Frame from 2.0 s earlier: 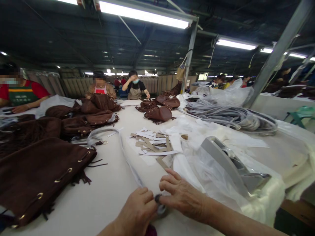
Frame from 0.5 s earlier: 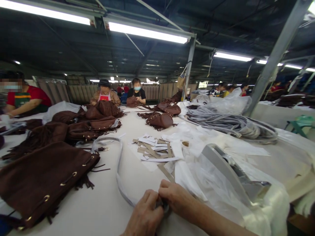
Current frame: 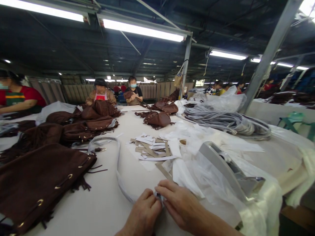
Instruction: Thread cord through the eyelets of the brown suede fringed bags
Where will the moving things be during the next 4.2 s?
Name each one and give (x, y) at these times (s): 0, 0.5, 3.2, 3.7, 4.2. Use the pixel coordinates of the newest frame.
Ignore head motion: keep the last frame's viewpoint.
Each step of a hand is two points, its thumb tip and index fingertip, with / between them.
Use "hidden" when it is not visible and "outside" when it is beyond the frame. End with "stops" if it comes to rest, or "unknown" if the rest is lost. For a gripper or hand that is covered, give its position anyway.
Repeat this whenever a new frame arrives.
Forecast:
gray wrapped bag strap: (133, 198) (138, 198) hidden hidden (119, 222)
left hand: (163, 208)/(164, 211) (153, 204)/(160, 204) unknown
right hand: (167, 204)/(154, 195) (164, 209)/(156, 205) unknown

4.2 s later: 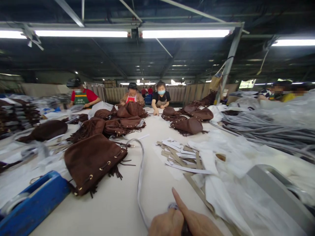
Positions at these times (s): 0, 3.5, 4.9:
gray wrapped bag strap: (145, 218) (164, 208) (166, 206)
right hand: (184, 227)/(171, 194) (191, 225)/(171, 190) (191, 223)/(172, 191)

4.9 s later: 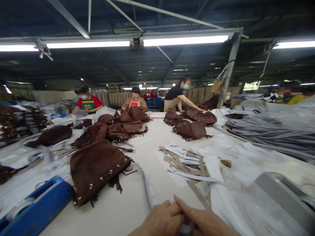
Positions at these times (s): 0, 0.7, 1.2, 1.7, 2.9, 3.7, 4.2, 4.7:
gray wrapped bag strap: (170, 216) (177, 211) (174, 208) (170, 208) (163, 204) (157, 204) (158, 200) (159, 198)
brown suede fringed bag with eyelets: (97, 168) (102, 171) (102, 171) (102, 171) (104, 173) stops
left hand: (181, 231)/(184, 224) outside/(182, 227) (179, 222)/(176, 223) (178, 231)/(170, 226) (167, 228)/(160, 221) (140, 192)/(139, 197) (159, 217)/(164, 214) (157, 213)/(156, 214)
right hand: outside/(175, 199) (193, 232)/(187, 235) unknown

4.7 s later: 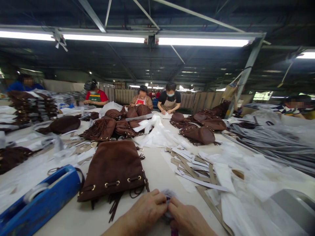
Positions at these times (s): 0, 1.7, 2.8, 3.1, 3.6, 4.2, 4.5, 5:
gray wrapped bag strap: (168, 200) (147, 169) (146, 173) (147, 175) (151, 175) (154, 174) (155, 177) (157, 183)
brown suede fringed bag with eyelets: (115, 168) (111, 159) (108, 166) (111, 168) stops
tan and white paper strip: (211, 205) (211, 205) (200, 192) (180, 198) (160, 185) (163, 192) (163, 195) hidden
left hand: (166, 216)/(165, 216) (148, 172)/(148, 169) (146, 172)/(148, 174) (148, 174)/(150, 177) (150, 179)/(154, 179) (154, 184)/(160, 175) (155, 187)/(159, 177) (153, 191)/(155, 172)

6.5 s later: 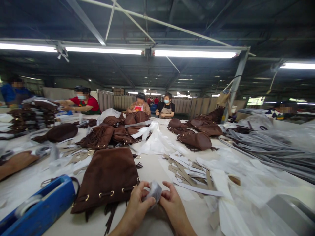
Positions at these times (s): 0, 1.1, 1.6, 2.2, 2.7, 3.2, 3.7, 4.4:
gray wrapped bag strap: (155, 193) (154, 194) (155, 197) (155, 198) (156, 198) (155, 197) (156, 196) (158, 200)
tan and white paper strip: hidden (164, 221) (163, 211) (164, 220) (165, 212) (162, 206) hidden hidden
left hand: (156, 200)/(153, 190) (152, 202)/(152, 201) (152, 207)/(157, 209) (152, 212)/(159, 211) (154, 214)/(158, 212) (159, 210)/(158, 214) (158, 208)/(160, 214) (158, 210)/(157, 214)
right hand: (156, 194)/(161, 183) (165, 217)/(157, 214) (163, 211)/(158, 215) (162, 212)/(159, 219) (165, 213)/(159, 215) (162, 206)/(161, 210) (162, 201)/(162, 210) (181, 198)/(179, 201)

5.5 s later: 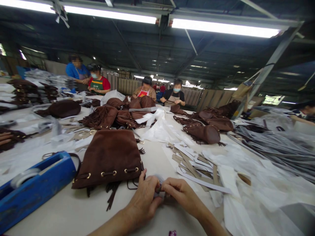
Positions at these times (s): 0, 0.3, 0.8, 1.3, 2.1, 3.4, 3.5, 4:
left hand: (156, 198)/(158, 194) (156, 199)/(160, 193) (156, 195)/(158, 187) (158, 197)/(159, 194) (157, 184)/(159, 193) (154, 194)/(159, 186) (154, 193)/(161, 190) (157, 191)/(163, 195)
right hand: (163, 188)/(163, 196) (164, 191)/(159, 192) (164, 181)/(164, 185) (164, 191)/(166, 197) (163, 190)/(162, 185) (162, 186)/(162, 187) (162, 185)/(163, 187) (164, 183)/(163, 187)

